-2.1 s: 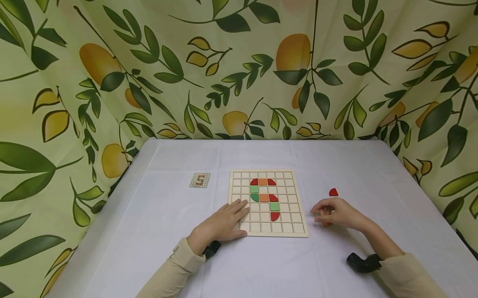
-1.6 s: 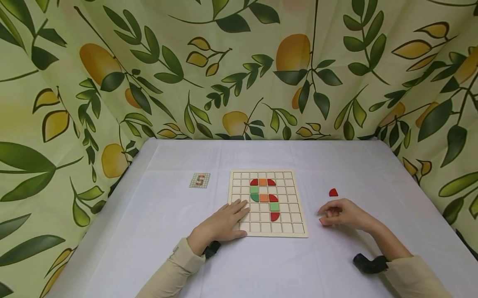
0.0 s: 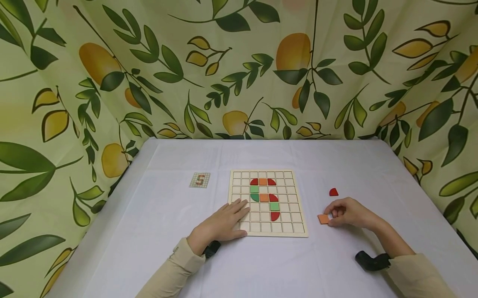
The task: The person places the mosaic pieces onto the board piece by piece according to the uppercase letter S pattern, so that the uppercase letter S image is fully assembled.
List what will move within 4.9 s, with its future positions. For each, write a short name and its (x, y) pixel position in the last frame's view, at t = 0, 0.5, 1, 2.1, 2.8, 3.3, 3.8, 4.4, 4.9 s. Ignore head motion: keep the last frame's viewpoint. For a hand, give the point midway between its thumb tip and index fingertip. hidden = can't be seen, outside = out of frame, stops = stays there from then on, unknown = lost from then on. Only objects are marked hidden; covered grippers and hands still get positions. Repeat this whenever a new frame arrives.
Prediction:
orange square mosaic piece: (323, 219) (319, 217) (314, 216) (299, 218) (290, 216) (285, 216) (277, 216) (271, 215) (267, 216)
right hand: (330, 223) (326, 221) (320, 219) (306, 221) (297, 221) (291, 218) (284, 219) (277, 219) (273, 219)

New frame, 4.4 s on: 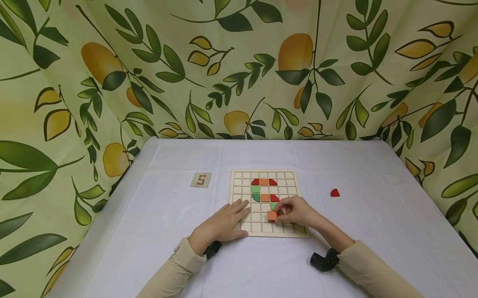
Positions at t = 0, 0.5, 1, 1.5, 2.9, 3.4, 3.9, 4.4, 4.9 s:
right hand: (278, 219) (274, 220) (273, 220) (272, 220) (282, 217) (294, 213) (311, 204) (325, 197) (336, 196)

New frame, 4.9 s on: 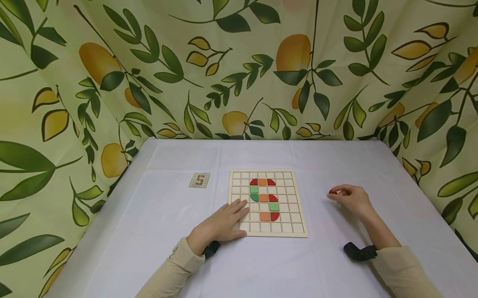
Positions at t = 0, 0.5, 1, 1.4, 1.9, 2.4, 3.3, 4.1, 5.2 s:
red quarter-circle mosaic piece: (332, 192) (333, 192) (329, 193) (328, 193) (326, 193) (319, 195) (305, 202) (294, 206) (279, 211)
right hand: (334, 195) (341, 196) (334, 197) (336, 196) (335, 197) (326, 199) (311, 206) (299, 211) (285, 216)

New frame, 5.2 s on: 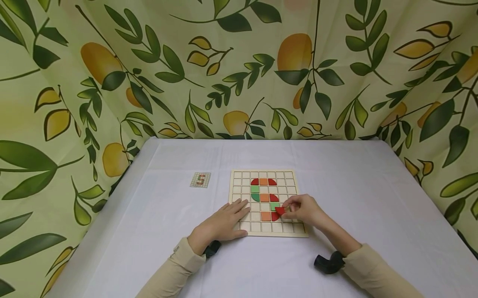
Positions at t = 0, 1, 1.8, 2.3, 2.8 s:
red quarter-circle mosaic piece: (280, 211) (271, 213) (263, 213) (258, 215) hidden
right hand: (286, 216) (276, 218) (267, 219) (263, 219) unknown

